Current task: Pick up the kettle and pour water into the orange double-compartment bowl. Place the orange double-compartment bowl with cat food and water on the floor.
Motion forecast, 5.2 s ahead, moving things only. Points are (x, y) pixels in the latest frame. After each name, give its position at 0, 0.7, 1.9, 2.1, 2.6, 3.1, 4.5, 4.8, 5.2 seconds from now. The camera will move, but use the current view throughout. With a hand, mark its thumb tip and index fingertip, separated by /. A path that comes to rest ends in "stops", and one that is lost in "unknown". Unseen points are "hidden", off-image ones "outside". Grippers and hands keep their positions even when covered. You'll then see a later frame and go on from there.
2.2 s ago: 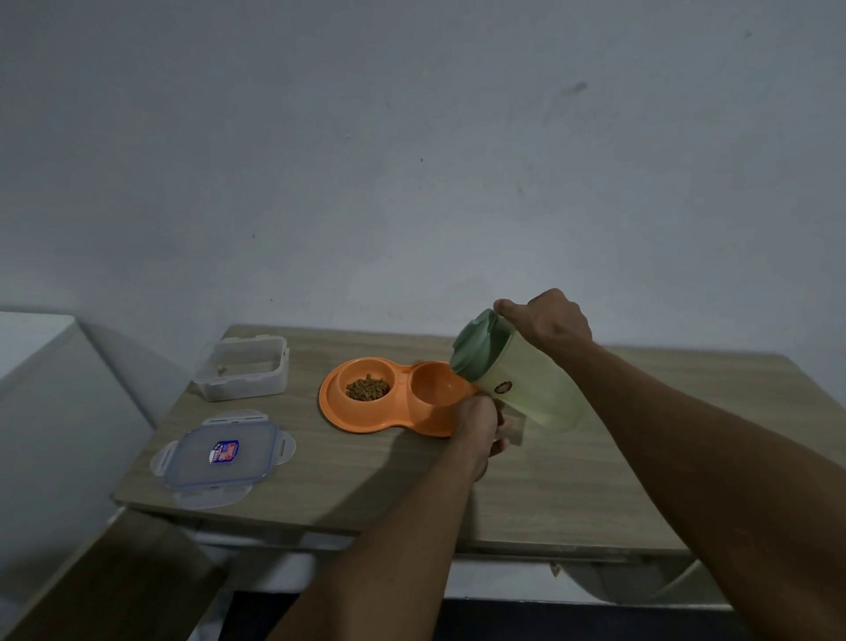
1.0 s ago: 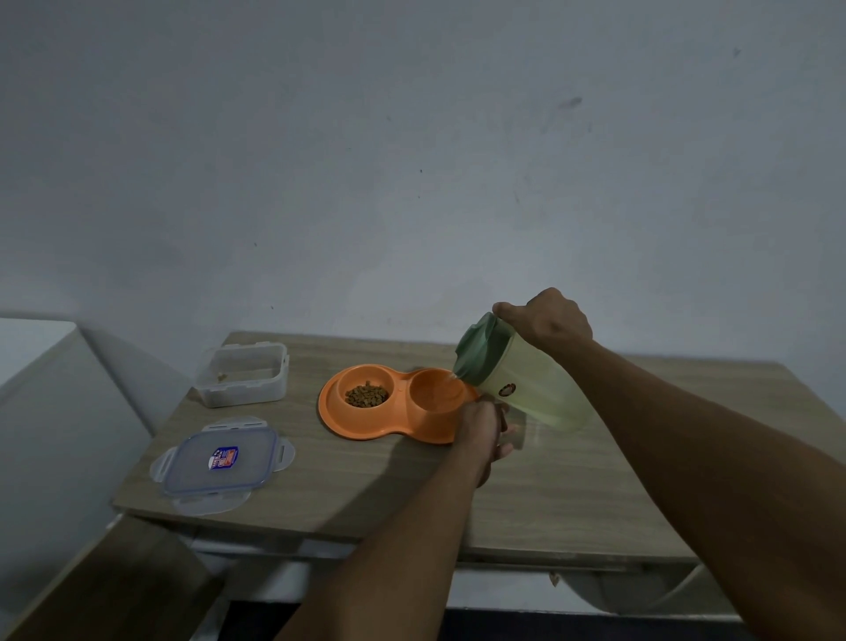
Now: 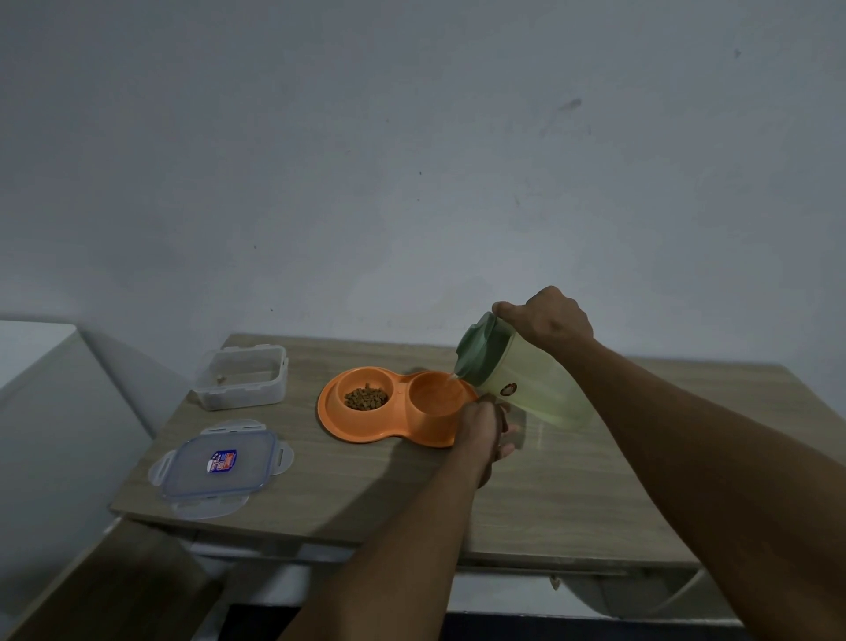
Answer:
pitcher with green lid: (522, 374) (525, 374) (541, 379) (549, 380) (551, 364) stops
orange double-compartment pet bowl: (399, 406) (399, 406) (399, 406) (399, 406) (399, 406) (399, 406) (398, 404) (401, 412) (419, 413)
left hand: (492, 407)/(507, 402) (495, 409)/(511, 406) (534, 333)/(522, 344) (543, 338)/(536, 346) (555, 332)/(543, 336) (546, 330)/(531, 337) (345, 397)/(331, 412) (350, 402)/(332, 418) (369, 406)/(351, 416)
right hand: (496, 304)/(529, 324) (501, 306)/(534, 327) (588, 341)/(578, 366) (598, 345)/(585, 371) (602, 339)/(589, 363) (605, 332)/(603, 349) (453, 403)/(470, 418) (457, 407)/(477, 421) (475, 402)/(496, 420)

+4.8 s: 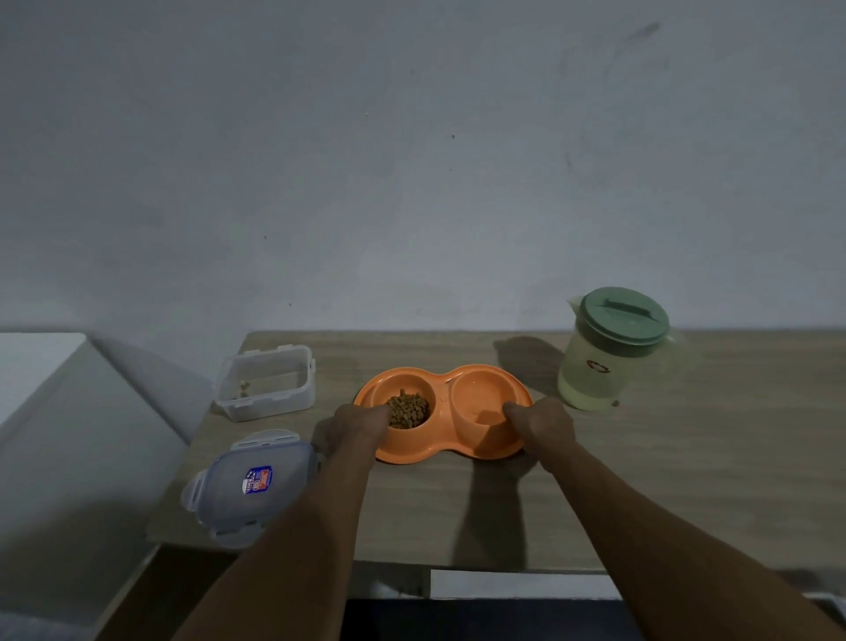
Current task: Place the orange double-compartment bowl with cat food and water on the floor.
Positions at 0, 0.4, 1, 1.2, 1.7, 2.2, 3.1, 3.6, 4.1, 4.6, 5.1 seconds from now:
orange double-compartment pet bowl: (443, 412) (468, 417) (538, 450) (566, 466) outside outside hidden hidden hidden outside outside
left hand: (388, 408)/(368, 424) (412, 415)/(391, 423) (462, 426)/(440, 437) (489, 425)/(461, 433) (661, 573)/(605, 547) outside unknown
right hand: (505, 404)/(526, 417) (527, 400)/(549, 417) (613, 440)/(638, 458) (656, 474)/(678, 502) outside unknown

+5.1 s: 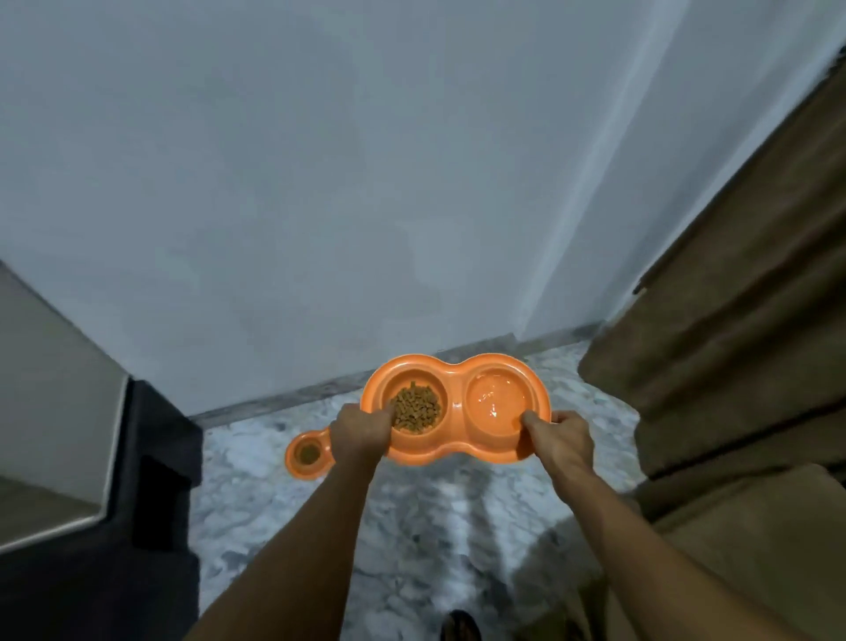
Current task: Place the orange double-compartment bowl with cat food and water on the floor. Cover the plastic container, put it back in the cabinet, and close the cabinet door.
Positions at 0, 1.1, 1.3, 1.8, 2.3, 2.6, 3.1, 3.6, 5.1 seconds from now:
orange double-compartment pet bowl: (455, 408) (345, 506) (341, 503) (340, 504) (339, 505) (338, 506) (320, 508) hidden hidden
left hand: (396, 402)/(381, 420) (313, 518)/(311, 528) (310, 515)/(309, 526) (307, 517)/(306, 530) (308, 518)/(305, 533) (307, 515)/(296, 528) (246, 457)/(218, 460) outside unknown
right hand: (526, 411)/(539, 421) (376, 497)/(388, 493) (372, 495)/(383, 492) (369, 497)/(377, 500) (368, 496)/(377, 501) (366, 494)/(381, 492) (324, 423)/(342, 413) outside/(11, 168) unknown

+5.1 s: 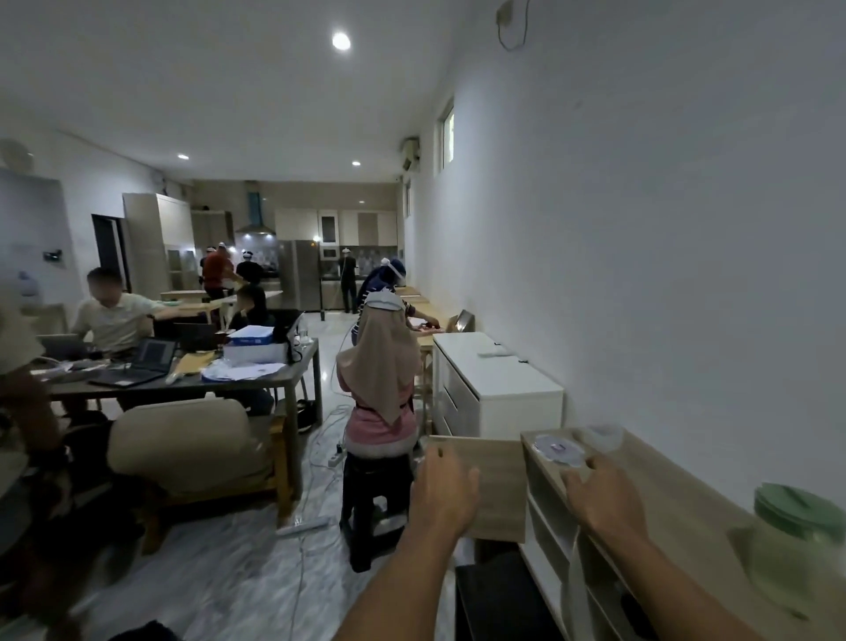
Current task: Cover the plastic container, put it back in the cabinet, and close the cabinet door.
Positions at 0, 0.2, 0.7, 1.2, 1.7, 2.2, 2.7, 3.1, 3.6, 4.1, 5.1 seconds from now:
clear container lid with blue rim and label: (558, 449) (558, 449) (558, 449) (558, 449) (558, 449) (555, 447) (556, 448) (572, 426) (598, 418) (601, 427) (600, 429)
left hand: (476, 462)/(455, 451) (465, 433)/(452, 425) (493, 400)/(488, 396) (527, 404)/(523, 400) (543, 426)/(542, 423) (541, 441)/(550, 431) (542, 438)/(545, 435) (557, 417)/(557, 419) (582, 404)/(578, 406) (583, 412)/(578, 413) (580, 416)/(576, 414)
right hand: (567, 468)/(581, 465) (539, 437)/(553, 435) (542, 416)/(559, 423) (558, 428)/(575, 433) (548, 431)/(572, 451) (546, 440)/(578, 447) (545, 439)/(570, 450) (575, 427)/(583, 434) (610, 423)/(613, 427) (612, 429)/(620, 439) (606, 431)/(618, 443)

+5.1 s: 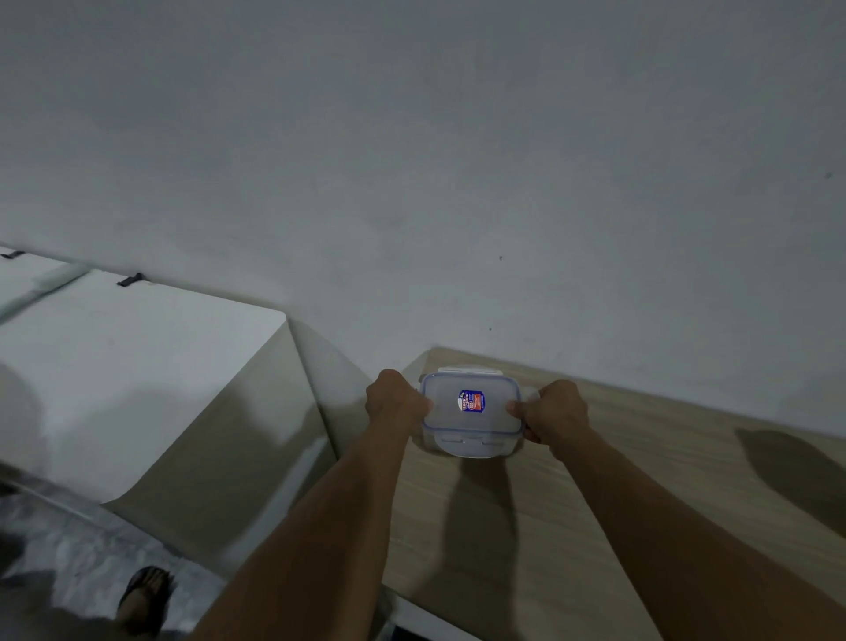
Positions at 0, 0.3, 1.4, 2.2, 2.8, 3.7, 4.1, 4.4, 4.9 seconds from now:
clear container lid with blue rim and label: (471, 402) (470, 403) (471, 404) (471, 402) (471, 402) (471, 400) (468, 413) (477, 441) outside
clear plastic container: (471, 424) (470, 425) (470, 426) (466, 428) (470, 426) (470, 427) (466, 440) (475, 475) outside
left hand: (428, 403)/(405, 396) (426, 406)/(404, 398) (419, 396)/(403, 391) (431, 409)/(416, 402) (431, 409)/(420, 409) (431, 394)/(428, 408) (429, 436)/(418, 413) (429, 464)/(420, 442) outside
right hand: (494, 404)/(521, 413) (501, 406)/(529, 409) (502, 406)/(524, 420) (479, 440)/(500, 407) (483, 431)/(488, 387) (476, 402)/(505, 414) (484, 420)/(502, 423) (507, 460)/(526, 458) outside

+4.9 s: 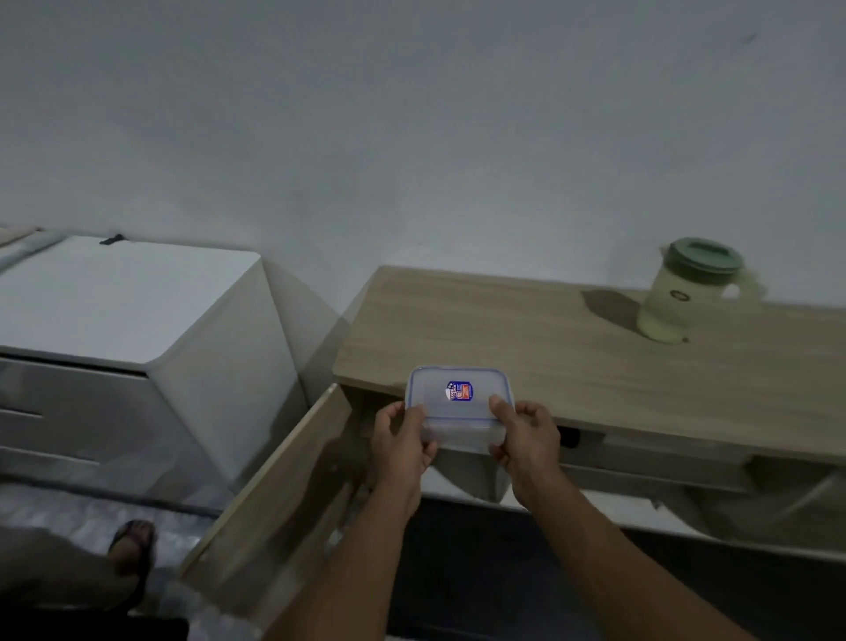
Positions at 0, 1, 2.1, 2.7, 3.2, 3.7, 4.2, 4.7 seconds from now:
clear container lid with blue rim and label: (459, 391) (417, 505) (416, 458) (416, 456) (409, 470) hidden hidden hidden
clear plastic container: (459, 422) (416, 524) (416, 477) (415, 474) (409, 484) hidden hidden hidden
wooden cabinet door: (275, 515) (275, 515) (275, 515) (275, 515) (275, 515) (293, 501) (291, 519) (344, 527)
left hand: (422, 407)/(409, 402) (390, 519)/(385, 510) (391, 490)/(386, 481) (391, 489)/(386, 477) (374, 508)/(369, 506) (251, 461)/(250, 436) (208, 530)/(214, 533) (326, 564)/(311, 569)
right hand: (492, 397)/(507, 408) (433, 515)/(443, 521) (434, 493)/(440, 490) (434, 494)/(439, 490) (431, 519)/(430, 516) (299, 416)/(308, 418) (308, 467)/(293, 442) (315, 477)/(332, 454)

